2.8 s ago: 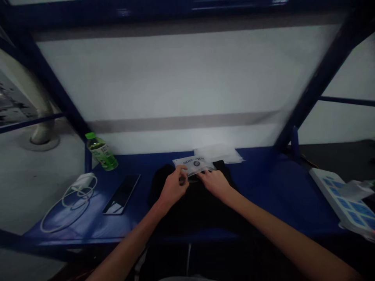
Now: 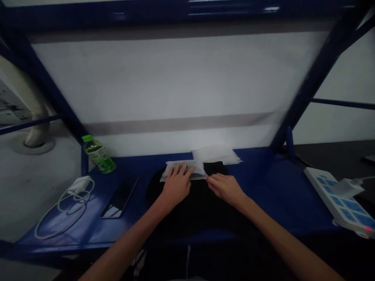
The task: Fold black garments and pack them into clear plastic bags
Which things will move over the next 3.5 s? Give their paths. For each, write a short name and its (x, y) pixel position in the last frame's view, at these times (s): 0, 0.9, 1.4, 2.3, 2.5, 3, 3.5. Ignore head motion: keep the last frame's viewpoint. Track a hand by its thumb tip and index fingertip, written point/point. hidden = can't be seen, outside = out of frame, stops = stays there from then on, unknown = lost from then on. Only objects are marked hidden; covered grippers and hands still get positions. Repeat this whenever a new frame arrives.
clear plastic bag with printed logo: (184, 170) (163, 158) stops
black garment: (195, 204) (195, 204) (200, 195) stops
left hand: (188, 182)/(195, 167) (173, 163)/(172, 156) (187, 169)/(191, 163) (184, 165)/(187, 163) (182, 168)/(187, 166) (179, 187)/(188, 180) (172, 212)/(170, 214)
right hand: (210, 183)/(208, 183) (210, 186)/(206, 179) (216, 170)/(214, 171) (224, 166)/(219, 164) (229, 169)/(223, 165) (233, 187)/(223, 179) (239, 217)/(231, 213)

